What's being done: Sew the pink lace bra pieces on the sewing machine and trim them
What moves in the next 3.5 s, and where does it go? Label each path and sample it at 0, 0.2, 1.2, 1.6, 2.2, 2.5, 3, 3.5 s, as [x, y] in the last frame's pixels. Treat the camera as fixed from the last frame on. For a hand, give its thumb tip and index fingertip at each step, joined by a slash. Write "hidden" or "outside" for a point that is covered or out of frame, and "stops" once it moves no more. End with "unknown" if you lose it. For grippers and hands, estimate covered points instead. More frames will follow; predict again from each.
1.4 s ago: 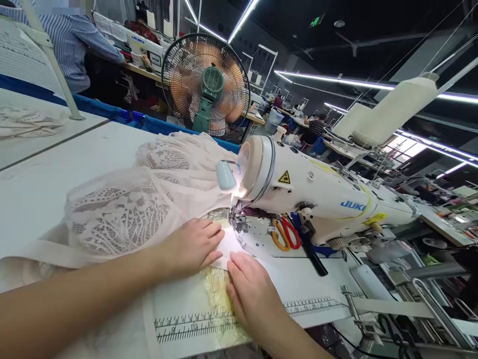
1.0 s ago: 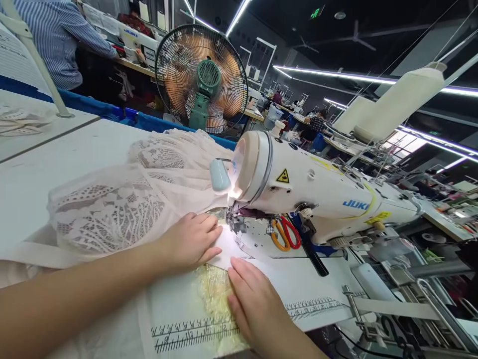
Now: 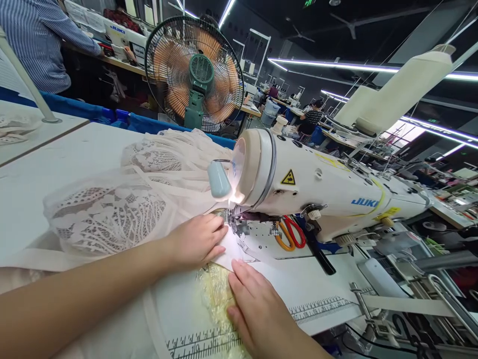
left hand: [223, 247]/[222, 238] [224, 247]/[222, 238] [214, 245]/[220, 248] [218, 249]/[223, 250] [219, 252]/[226, 247] [218, 246]/[225, 242] [219, 247]/[219, 248] [205, 262]/[221, 259]
right hand: [230, 305]/[225, 279] [229, 306]/[224, 279] [216, 303]/[213, 274] [211, 307]/[208, 277] [220, 302]/[216, 275] [216, 297]/[215, 268] [211, 293]/[212, 263] [234, 299]/[224, 278]

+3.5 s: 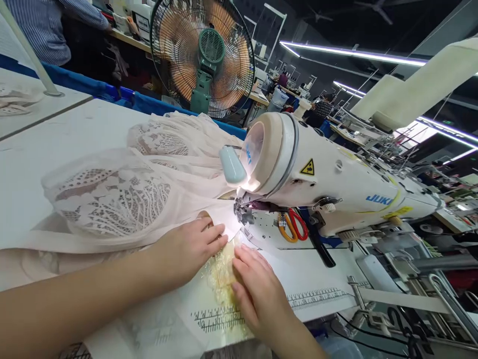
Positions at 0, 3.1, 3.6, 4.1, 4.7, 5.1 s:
pink lace bra piece: [119, 211] [97, 328] [124, 250] [156, 235] [136, 225] [138, 224]
left hand: [210, 247]/[226, 245] [88, 206]/[81, 214] unknown
right hand: [238, 284]/[228, 264] [270, 302]/[269, 304] [221, 253]/[222, 250] [201, 268]/[203, 243] [219, 293]/[221, 257] [221, 292]/[222, 254]

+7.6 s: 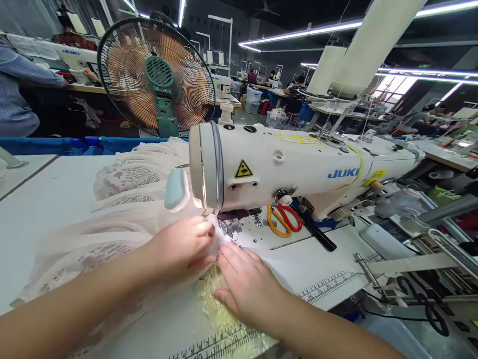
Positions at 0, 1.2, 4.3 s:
pink lace bra piece: [108, 251] [114, 241] [138, 175]
left hand: [213, 257]/[204, 253] [202, 241]/[222, 241] [189, 285]/[208, 282]
right hand: [209, 294]/[215, 256] [233, 280]/[227, 265] [216, 279]/[206, 259]

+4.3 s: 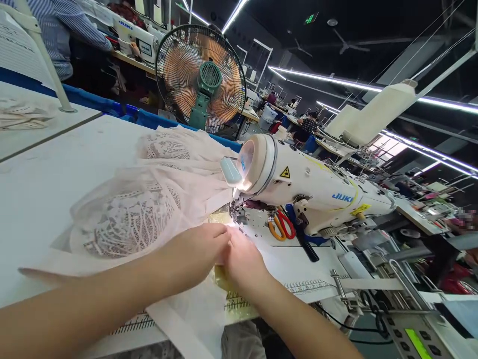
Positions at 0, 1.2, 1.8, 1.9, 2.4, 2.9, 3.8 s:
pink lace bra piece: [138, 227] [142, 207] [141, 205] [141, 205] [143, 198] [149, 199] [156, 194]
left hand: [213, 245]/[224, 249] [225, 232]/[224, 222] [224, 229]/[224, 221] [223, 227]/[226, 218] [221, 220]/[225, 216] [210, 228]/[210, 234] [217, 234]/[228, 233]
right hand: [223, 254]/[216, 236] [233, 275]/[227, 259] [228, 275]/[225, 257] [227, 274]/[224, 256] [221, 268]/[220, 249] [245, 262]/[236, 253] [250, 259]/[241, 254]

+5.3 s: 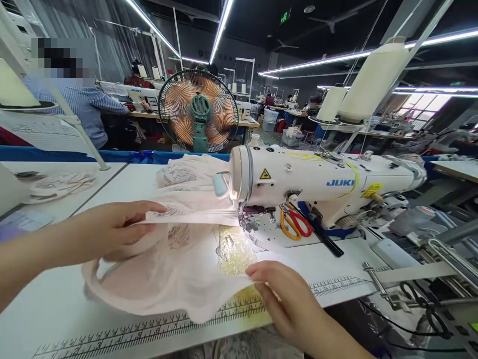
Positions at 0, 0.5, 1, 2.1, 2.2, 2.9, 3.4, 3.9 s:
pink lace bra piece: [168, 254] [160, 260] [176, 251] [169, 240] [169, 239] [168, 233] [170, 229] [172, 220]
left hand: [148, 216]/[159, 212] [190, 207]/[189, 216] [229, 204]/[231, 205] [234, 239]/[237, 233] [234, 240]/[237, 234] [234, 242]/[239, 232] [235, 241]/[240, 232] [235, 231]/[238, 228]
right hand: [263, 283]/[249, 286] [247, 237]/[243, 244] [223, 259]/[226, 240] [239, 264]/[236, 249] [240, 266]/[236, 252] [242, 267]/[237, 254] [240, 266]/[237, 252] [236, 262]/[238, 245]

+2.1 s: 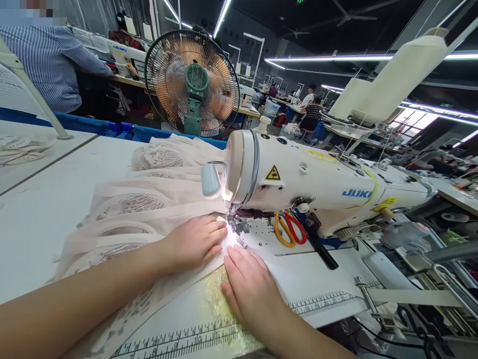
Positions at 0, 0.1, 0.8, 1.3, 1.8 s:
pink lace bra piece: [134, 244] [135, 243] [132, 236] [136, 230] [141, 218]
left hand: [220, 245]/[225, 236] [220, 246]/[225, 238] [220, 248]/[228, 235] [222, 247]/[229, 235] [223, 236]/[227, 231]

